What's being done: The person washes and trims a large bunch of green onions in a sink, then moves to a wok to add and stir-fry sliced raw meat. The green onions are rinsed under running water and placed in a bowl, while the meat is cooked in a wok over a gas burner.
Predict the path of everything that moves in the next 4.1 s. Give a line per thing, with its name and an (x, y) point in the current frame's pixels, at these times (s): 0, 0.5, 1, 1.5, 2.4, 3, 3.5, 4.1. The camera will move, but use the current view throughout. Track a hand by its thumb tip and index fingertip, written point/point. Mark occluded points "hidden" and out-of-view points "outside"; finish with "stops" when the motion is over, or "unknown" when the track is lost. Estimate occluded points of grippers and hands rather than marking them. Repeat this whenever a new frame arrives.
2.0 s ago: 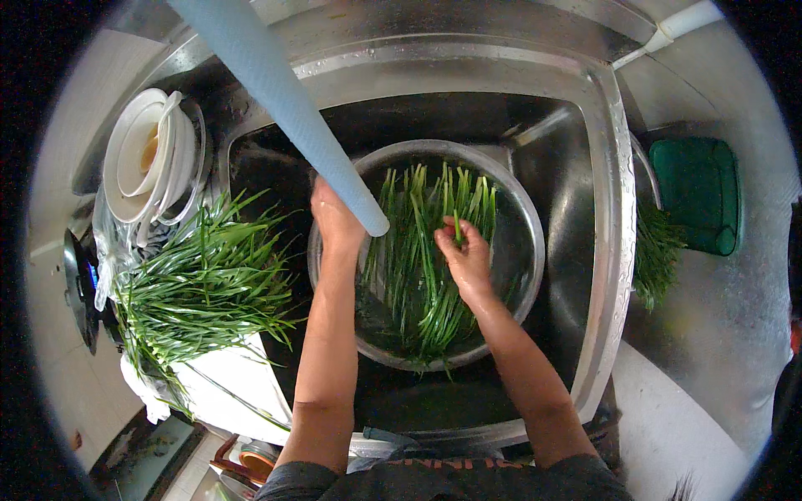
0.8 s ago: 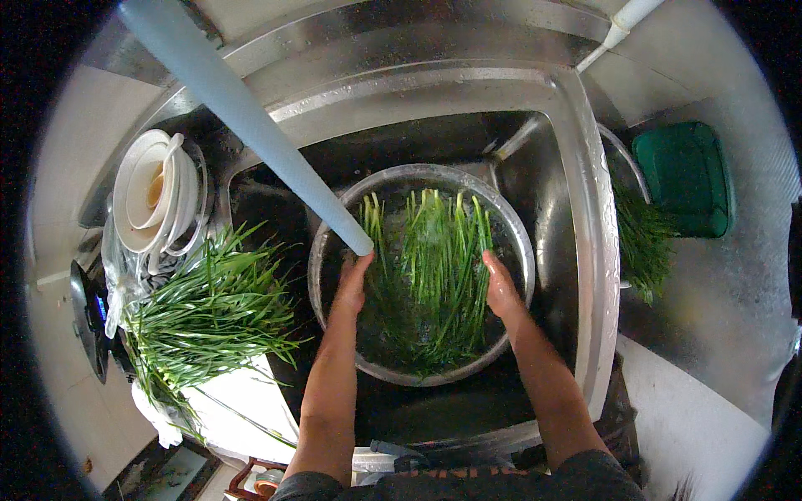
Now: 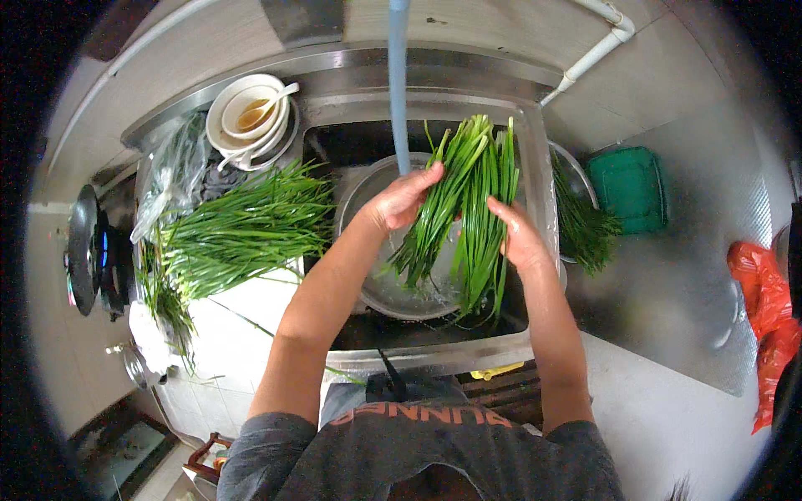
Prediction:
bunch of green onions: (466, 210) (448, 208) (461, 207) (470, 217) (477, 234) (458, 239) (450, 246) (485, 237)
left hand: (445, 173)/(458, 178) (415, 182)/(439, 171) (441, 175)/(458, 176) (480, 189)/(476, 170) (434, 219)/(432, 216) (413, 130)/(427, 143) (446, 36)/(440, 47) (456, 268)/(447, 251)
right hand: (490, 200)/(476, 192) (485, 192)/(459, 190) (486, 203)/(474, 191) (496, 197)/(473, 187) (488, 228)/(466, 209) (486, 217)/(450, 209) (437, 252)/(434, 232) (494, 236)/(474, 214)

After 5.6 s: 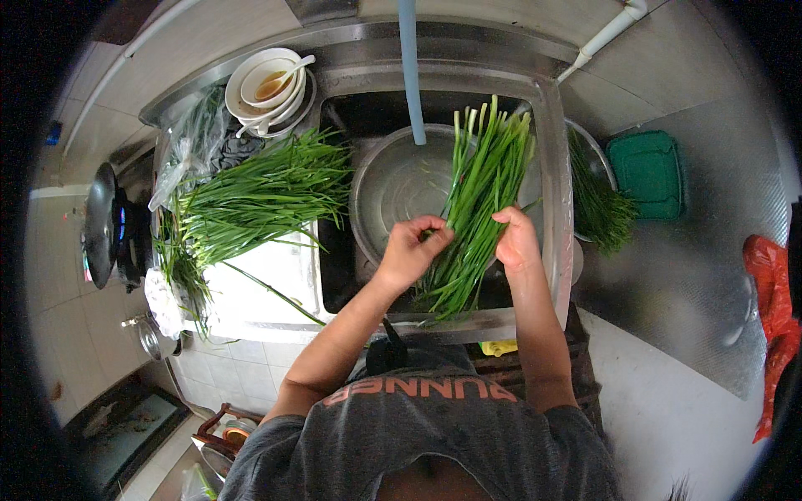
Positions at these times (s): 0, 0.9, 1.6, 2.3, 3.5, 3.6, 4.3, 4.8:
bunch of green onions: (482, 207) (494, 207) (643, 159) (592, 185) (603, 184) stops
few loose green onion stalks: hidden hidden (461, 189) (461, 189) (543, 175) (560, 167) (619, 174) (598, 173)
left hand: (451, 231)/(449, 229) (406, 231)/(413, 226) (400, 249)/(406, 247) (378, 196)/(374, 198) (411, 196)/(419, 199) (414, 197)/(422, 201) (434, 244)/(441, 250) (489, 196)/(502, 174)
right hand: (496, 215)/(483, 189) (506, 201)/(483, 181) (637, 179)/(635, 157) (567, 200)/(558, 179) (562, 153)/(554, 148) (582, 144)/(575, 138) (639, 152)/(634, 146) (603, 178)/(603, 175)

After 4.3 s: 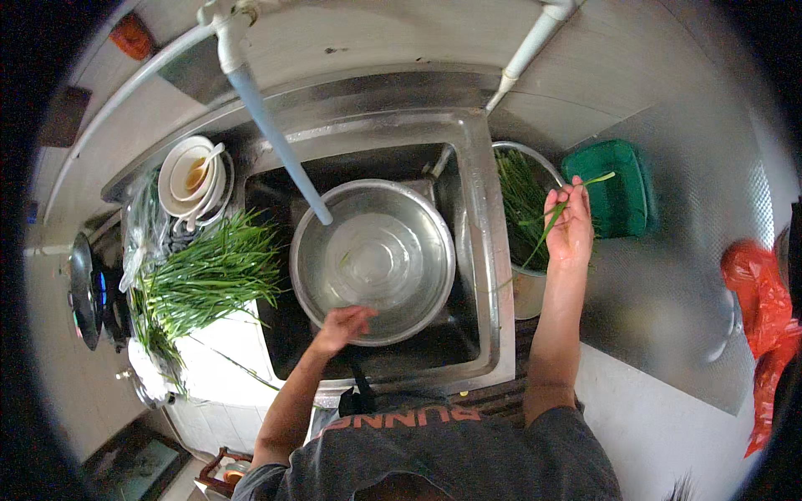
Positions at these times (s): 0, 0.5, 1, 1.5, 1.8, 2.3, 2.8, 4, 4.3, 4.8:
few loose green onion stalks: (558, 213) (534, 214) hidden hidden hidden hidden hidden hidden hidden hidden
single long green onion leaf: (236, 362) (236, 362) (236, 362) (236, 362) (239, 355) (182, 370) hidden hidden hidden hidden
clear plastic bag: (150, 376) (150, 376) (150, 376) (150, 376) (150, 376) (150, 376) (152, 362) stops
left hand: (366, 311)/(375, 314) (387, 281)/(396, 257) (404, 332)/(388, 319) (323, 314)/(323, 308) (233, 346)/(230, 337) (185, 361)/(186, 352) (162, 365)/(164, 365) (128, 353)/(122, 348) (154, 374)/(150, 373) (148, 376)/(147, 375)
right hand: (579, 186)/(573, 178) (538, 222)/(539, 217) (485, 215)/(486, 195) (382, 310)/(373, 300) (256, 347)/(236, 317) (181, 317)/(173, 307) (145, 357)/(133, 338) (163, 379)/(161, 377) (159, 375)/(159, 374) (168, 380)/(161, 373)

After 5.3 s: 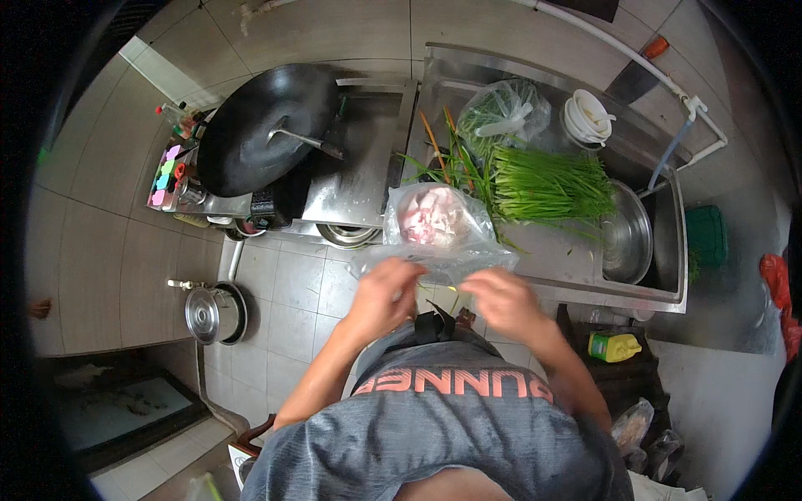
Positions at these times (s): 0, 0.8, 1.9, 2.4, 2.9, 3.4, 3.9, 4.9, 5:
clear plastic bag: (435, 232) (437, 226) (528, 189) (547, 155) (517, 181) stops
small steel bowl: (434, 222) (437, 222) (481, 274) (552, 260) (512, 253) (374, 171) (321, 140) (321, 261) (322, 262)
sliced raw meat: (432, 219) (437, 217) (485, 271) (555, 260) (513, 250) (372, 171) (319, 138) (317, 261) (319, 262)
long metal spatula: (303, 140) (303, 140) (303, 140) (303, 140) (303, 140) (258, 170) (201, 172) (220, 148) (221, 148)
left hand: (400, 284)/(407, 270) (402, 259)/(412, 246) (490, 164)/(521, 115) (515, 135)/(525, 131) (401, 179)/(404, 173) (283, 207)/(288, 198) (193, 217)/(196, 202) (195, 167)/(205, 146) (195, 168)/(206, 144)
right hand: (489, 295)/(476, 284) (441, 263)/(440, 263) (528, 294)/(522, 285) (568, 294)/(565, 286) (529, 291)/(531, 282) (388, 208)/(389, 201) (328, 161)/(330, 155) (326, 297)/(337, 282) (327, 298)/(339, 282)

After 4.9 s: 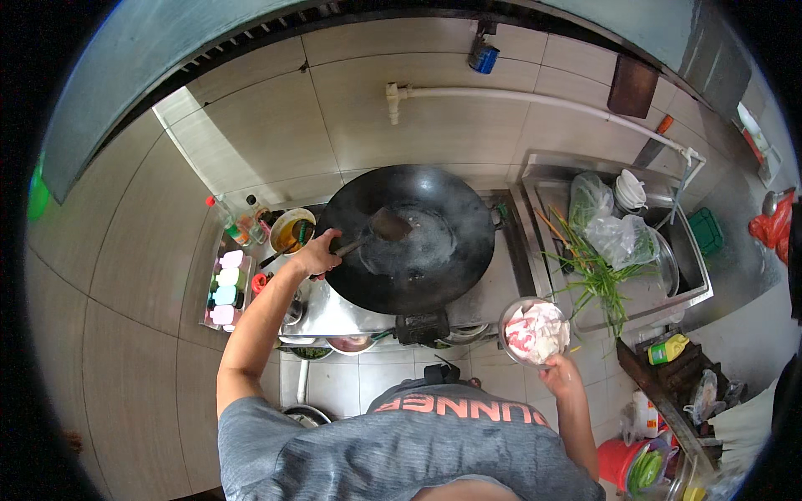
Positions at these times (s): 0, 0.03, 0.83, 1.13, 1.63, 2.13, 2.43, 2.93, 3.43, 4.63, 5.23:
small steel bowl: (535, 332) (536, 332) (550, 336) (567, 367) (622, 420) (632, 438) (633, 421) (612, 275) (420, 205) (424, 203) (427, 215)
sliced raw meat: (536, 332) (537, 332) (551, 336) (563, 366) (598, 420) (604, 459) (606, 437) (610, 273) (414, 205) (403, 217) (390, 227)
long metal spatula: (363, 239) (366, 239) (386, 239) (416, 226) (583, 328) (590, 335) (588, 355) (452, 292) (356, 253) (364, 243) (353, 242)
left hand: (336, 261)/(339, 237) (337, 262)/(340, 234) (365, 264)/(353, 225) (383, 266)/(373, 212) (540, 370)/(561, 317) (570, 352)/(569, 345) (567, 362)/(563, 360) (397, 352)/(403, 328) (327, 322)/(327, 295) (324, 287)/(315, 277) (314, 282)/(308, 261)
right hand: (548, 359)/(545, 346) (549, 359)/(545, 346) (560, 367)/(557, 354) (564, 398)/(564, 382) (595, 448)/(594, 435) (609, 477)/(606, 470) (608, 461)/(608, 452) (615, 305)/(614, 284) (440, 197)/(427, 181) (451, 181)/(449, 201) (449, 190)/(453, 203)

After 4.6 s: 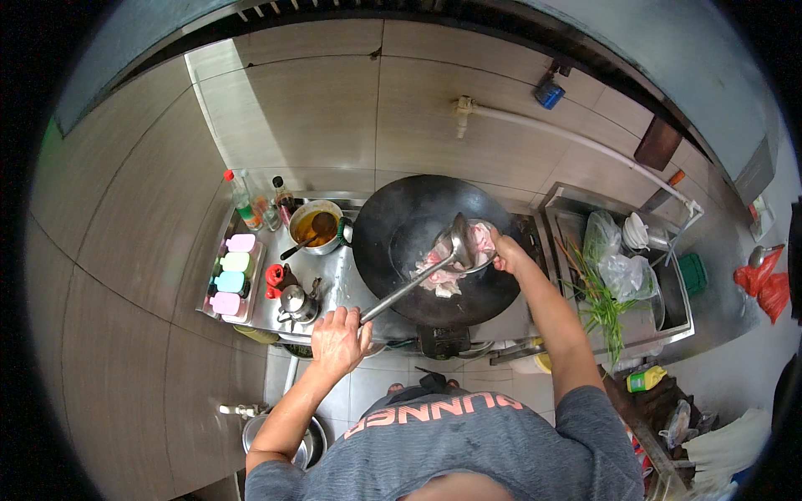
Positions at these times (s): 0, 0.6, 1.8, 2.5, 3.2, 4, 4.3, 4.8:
small steel bowl: (470, 247) (470, 259) (476, 260) (528, 294) (640, 375) (641, 334) stops
sliced raw meat: (454, 261) (438, 268) (424, 278) (442, 264) (460, 268) (476, 282) (477, 278) (453, 270)
long metal spatula: (414, 283) (397, 278) (401, 280) (384, 286) (428, 278) (410, 310) (389, 319) (412, 284)
left hand: (367, 325)/(356, 312) (351, 316)/(346, 292) (355, 315)/(360, 292) (361, 330)/(345, 308) (400, 320)/(386, 303) (389, 354)/(370, 341) (365, 353)/(347, 339) (392, 309)/(390, 311)
right hand: (492, 226)/(487, 245) (490, 235)/(488, 247) (491, 244)/(505, 234) (552, 295)/(549, 295) (639, 387)/(630, 387) (638, 366)/(643, 370) (641, 365)/(649, 358) (510, 309)/(507, 302)

